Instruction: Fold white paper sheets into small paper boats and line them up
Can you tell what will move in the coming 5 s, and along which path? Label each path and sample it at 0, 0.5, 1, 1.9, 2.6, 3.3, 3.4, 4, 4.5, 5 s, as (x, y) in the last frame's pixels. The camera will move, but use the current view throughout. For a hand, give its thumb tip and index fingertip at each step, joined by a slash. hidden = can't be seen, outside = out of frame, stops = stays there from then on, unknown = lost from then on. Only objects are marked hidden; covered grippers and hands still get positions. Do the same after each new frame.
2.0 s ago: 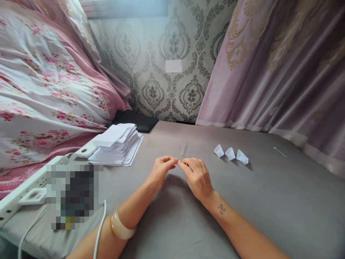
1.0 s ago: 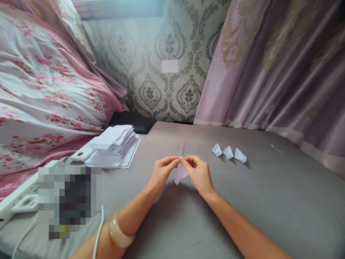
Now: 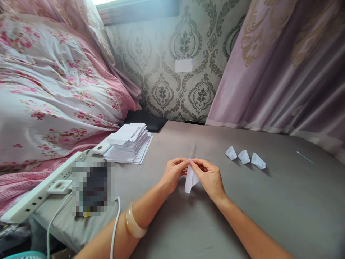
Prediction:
folded white paper sheet: (191, 177) (188, 179) (190, 179) (191, 179) (201, 172) (197, 160) (198, 162) (194, 170) stops
left hand: (192, 161)/(191, 164) (190, 160)/(189, 165) (192, 161)/(192, 166) (193, 164)/(192, 167) (196, 170)/(203, 170) (197, 164)/(198, 166) (199, 166)/(200, 167) (192, 161)/(194, 161) (194, 161)/(194, 162) (196, 162)/(195, 161)
right hand: (192, 163)/(190, 162) (194, 170)/(188, 167) (193, 162)/(191, 164) (191, 166)/(191, 168) (196, 166)/(198, 167) (201, 156)/(202, 154) (200, 156)/(201, 156) (196, 160)/(195, 161) stops

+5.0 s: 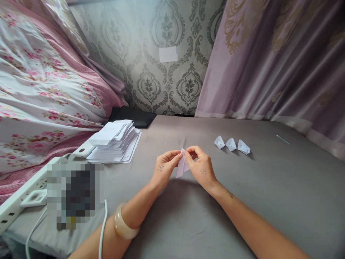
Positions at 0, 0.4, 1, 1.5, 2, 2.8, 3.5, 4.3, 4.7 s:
folded white paper sheet: (182, 165) (182, 163) (185, 165) (184, 167) (180, 158) (180, 160) (176, 154) (182, 162) (180, 166)
left hand: (184, 155)/(184, 153) (181, 154)/(182, 154) (185, 157)/(187, 160) (185, 157)/(185, 158) (177, 153)/(178, 153) (179, 152)/(179, 151) (174, 152)/(175, 156) (181, 154)/(184, 153) (179, 153)/(180, 153)
right hand: (186, 152)/(186, 154) (184, 153)/(185, 154) (188, 147)/(187, 152) (185, 151)/(183, 154) (183, 157)/(181, 153) (185, 155)/(179, 149) (183, 161)/(173, 156) (183, 154)/(181, 156) (179, 155)/(181, 152)

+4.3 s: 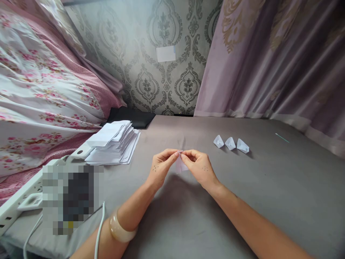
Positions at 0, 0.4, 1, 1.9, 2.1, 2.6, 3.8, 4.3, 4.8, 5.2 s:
folded white paper sheet: (181, 163) (179, 167) (177, 167) (177, 170) (181, 168) (187, 165) (179, 156) (177, 156) (179, 158) (181, 165)
left hand: (180, 154)/(183, 153) (177, 153)/(179, 153) (177, 153)/(177, 155) (178, 153)/(178, 158) (178, 152)/(181, 157) (185, 161)/(187, 161) (176, 160)/(179, 156) (178, 160)/(181, 152) (178, 155)/(180, 153) (177, 162)/(179, 160)
right hand: (181, 155)/(180, 156) (178, 156)/(180, 153) (183, 158)/(174, 154) (178, 158)/(177, 160) (182, 157)/(182, 157) (190, 153)/(188, 154) (181, 160)/(181, 151) (186, 159)/(178, 148) (188, 155)/(182, 153) (186, 161)/(185, 164)

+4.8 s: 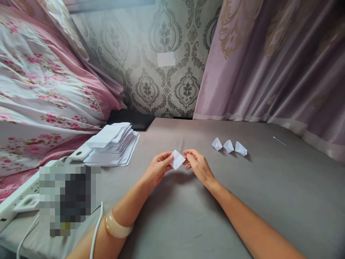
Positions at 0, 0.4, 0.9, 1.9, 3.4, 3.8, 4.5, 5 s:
folded white paper sheet: (177, 160) (179, 168) (180, 169) (179, 169) (177, 159) (177, 164) stops
left hand: (176, 157)/(179, 155) (175, 164)/(177, 162) (175, 172)/(176, 171) (174, 166)/(172, 168) (174, 162)/(176, 164) (176, 168)/(175, 170) (171, 166)/(169, 170) (172, 166)/(170, 167)
right hand: (186, 157)/(180, 155) (184, 163)/(184, 166) (187, 173)/(183, 171) (186, 165)/(187, 168) (184, 161)/(181, 160) (183, 167)/(182, 169) (183, 164)/(185, 168) (183, 165)/(184, 166)

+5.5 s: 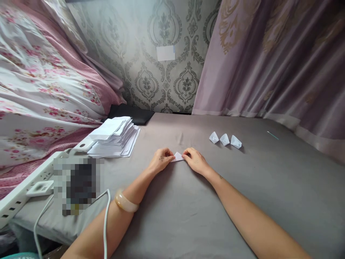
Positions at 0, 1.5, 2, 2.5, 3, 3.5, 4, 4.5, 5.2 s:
folded white paper sheet: (177, 157) (181, 150) (176, 148) (176, 149) (182, 149) (184, 159) (181, 151) (181, 153) (181, 161)
left hand: (176, 157)/(173, 156) (183, 155)/(180, 156) (178, 150)/(175, 151) (178, 151)/(175, 151) (182, 152)/(180, 153) (182, 155)/(178, 163) (182, 155)/(178, 153) (183, 154)/(180, 151) (180, 159)/(180, 159)
right hand: (183, 155)/(183, 157) (182, 151)/(181, 154) (182, 152)/(179, 148) (181, 154)/(176, 149) (181, 152)/(179, 153) (190, 161)/(185, 162) (184, 153)/(185, 153) (181, 151)/(179, 153) (184, 159)/(180, 157)

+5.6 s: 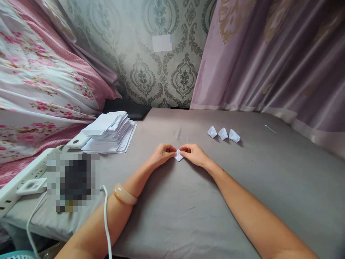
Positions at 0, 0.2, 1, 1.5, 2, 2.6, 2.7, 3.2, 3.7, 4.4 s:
right hand: (181, 153)/(179, 152) (181, 152)/(179, 153) (184, 152)/(181, 154) (185, 153)/(181, 156) (181, 151)/(184, 159) (180, 152)/(183, 152) stops

